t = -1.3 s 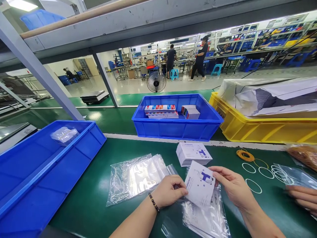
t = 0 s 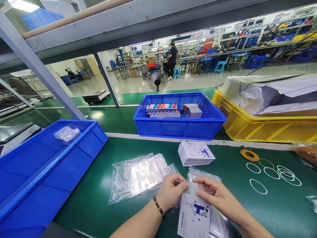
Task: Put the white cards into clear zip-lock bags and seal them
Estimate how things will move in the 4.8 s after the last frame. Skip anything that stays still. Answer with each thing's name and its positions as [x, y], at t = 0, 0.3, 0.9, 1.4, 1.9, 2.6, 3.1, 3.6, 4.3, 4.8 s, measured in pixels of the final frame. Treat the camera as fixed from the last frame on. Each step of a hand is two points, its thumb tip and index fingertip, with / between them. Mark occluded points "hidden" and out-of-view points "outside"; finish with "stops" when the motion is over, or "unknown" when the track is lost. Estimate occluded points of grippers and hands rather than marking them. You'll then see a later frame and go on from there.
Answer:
white card with blue print: [194, 217] [194, 218] [211, 208] [208, 210] stops
clear zip-lock bag: [195, 211] [194, 212] [210, 204] [206, 205] stops
white card with blue print: [198, 150] [198, 150] [198, 150] [198, 150] [198, 150] [198, 150] [198, 150] [198, 150] [210, 151] [198, 185]
clear zip-lock bag: hidden hidden [174, 183] [174, 185] [179, 193] [188, 200] [185, 196] [195, 201] [198, 202] [196, 205]
left hand: [190, 183]/[186, 187] [192, 188]/[189, 190] [174, 179]/[172, 177] [173, 190]/[173, 182] [179, 187]/[183, 182] [188, 186]/[184, 195] [179, 175]/[179, 186] [185, 193]/[184, 197] [189, 196]/[189, 199] [188, 190]/[188, 194]
right hand: [196, 189]/[192, 184] [192, 186]/[197, 195] [207, 176]/[206, 180] [198, 178]/[196, 180] [189, 190]/[183, 178] [190, 187]/[192, 199] [190, 190]/[185, 186] [201, 190]/[210, 197] [222, 159]/[222, 152] [208, 173]/[205, 171]

